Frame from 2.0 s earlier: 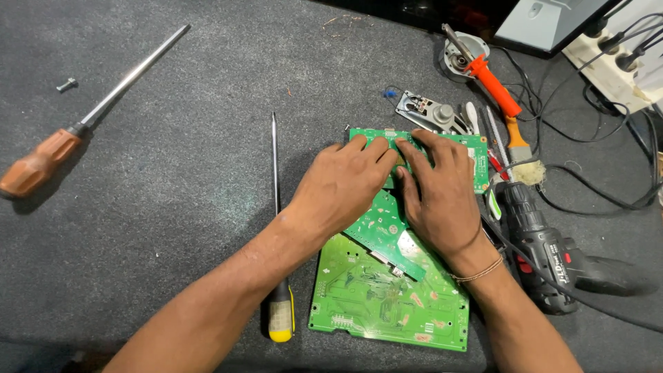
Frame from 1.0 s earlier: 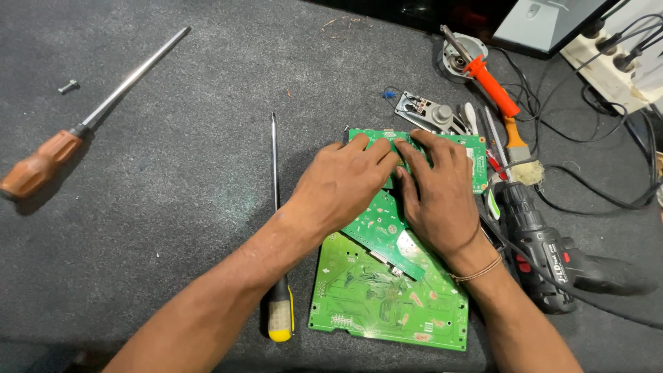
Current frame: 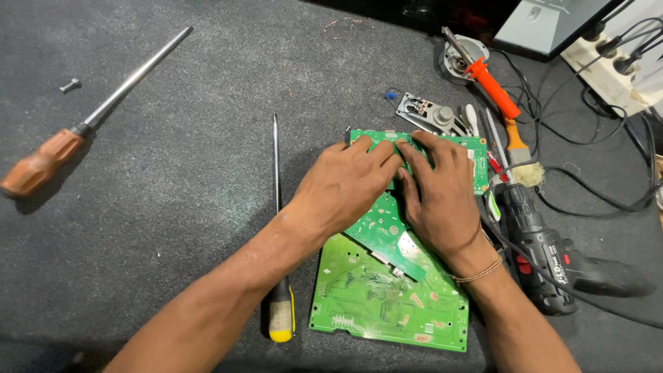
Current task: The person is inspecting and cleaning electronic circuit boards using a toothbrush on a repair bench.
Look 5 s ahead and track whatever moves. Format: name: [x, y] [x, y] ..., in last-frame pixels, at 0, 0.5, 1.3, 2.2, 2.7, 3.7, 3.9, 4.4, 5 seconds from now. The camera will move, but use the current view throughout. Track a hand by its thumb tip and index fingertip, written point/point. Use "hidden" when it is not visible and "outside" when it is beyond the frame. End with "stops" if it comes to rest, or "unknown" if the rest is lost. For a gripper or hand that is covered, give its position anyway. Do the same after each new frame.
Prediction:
left hand: [384, 166]/[384, 168] [379, 162]/[385, 166] [383, 166]/[388, 168] [383, 167]/[387, 167] [383, 172]/[388, 170] [383, 169]/[398, 154] [383, 171]/[402, 151] [382, 169]/[398, 151] [383, 169]/[389, 169]

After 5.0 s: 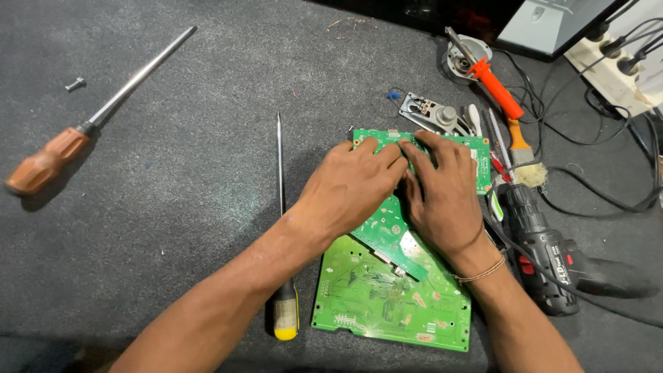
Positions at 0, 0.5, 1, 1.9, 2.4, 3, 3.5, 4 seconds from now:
left hand: [387, 168]/[393, 169] [385, 168]/[389, 169] [389, 172]/[395, 170] [388, 172]/[399, 166] [391, 169]/[405, 155] stops

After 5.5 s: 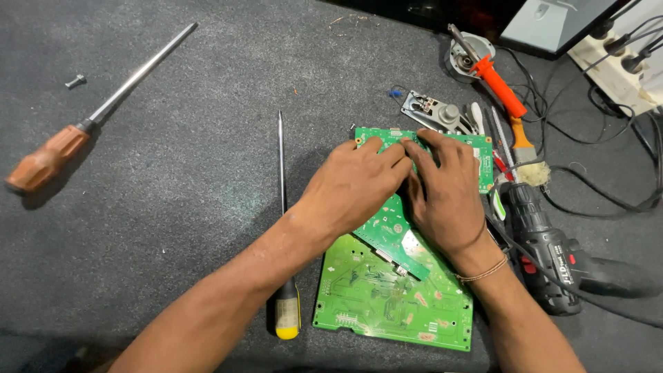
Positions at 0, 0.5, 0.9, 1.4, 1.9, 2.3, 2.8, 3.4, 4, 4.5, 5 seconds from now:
left hand: [388, 168]/[406, 150] [389, 166]/[407, 147] [389, 167]/[407, 148] [387, 168]/[406, 152] [388, 167]/[405, 150] [390, 169]/[406, 154] [390, 169]/[407, 151] [391, 167]/[401, 158] [378, 146]/[379, 148] [359, 124]/[358, 126] [357, 130]/[353, 129]
right hand: [410, 170]/[403, 141] [411, 171]/[404, 141] [412, 170]/[404, 142] [411, 170]/[403, 142] [411, 169]/[403, 141] [413, 170]/[404, 139] [411, 170]/[403, 142] [411, 169]/[403, 142] [408, 166]/[402, 141] [414, 165]/[404, 143] [380, 190]/[376, 180]

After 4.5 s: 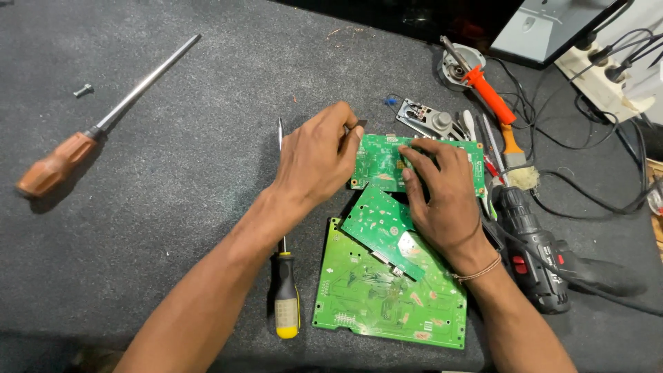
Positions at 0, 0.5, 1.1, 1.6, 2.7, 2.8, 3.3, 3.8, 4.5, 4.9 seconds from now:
white and green toothbrush: [490, 205] [490, 205] [490, 205] [490, 205] [490, 205] [485, 163] [493, 180] [493, 266] [398, 204] [427, 192]
right hand: [408, 168]/[399, 147] [376, 192]/[372, 182] [378, 267]/[391, 233] [402, 280]/[400, 259] [496, 202]/[496, 208] [485, 203]/[501, 213] [505, 210]/[515, 219] [533, 305]/[518, 296] [422, 242]/[417, 216] [444, 225]/[440, 205]

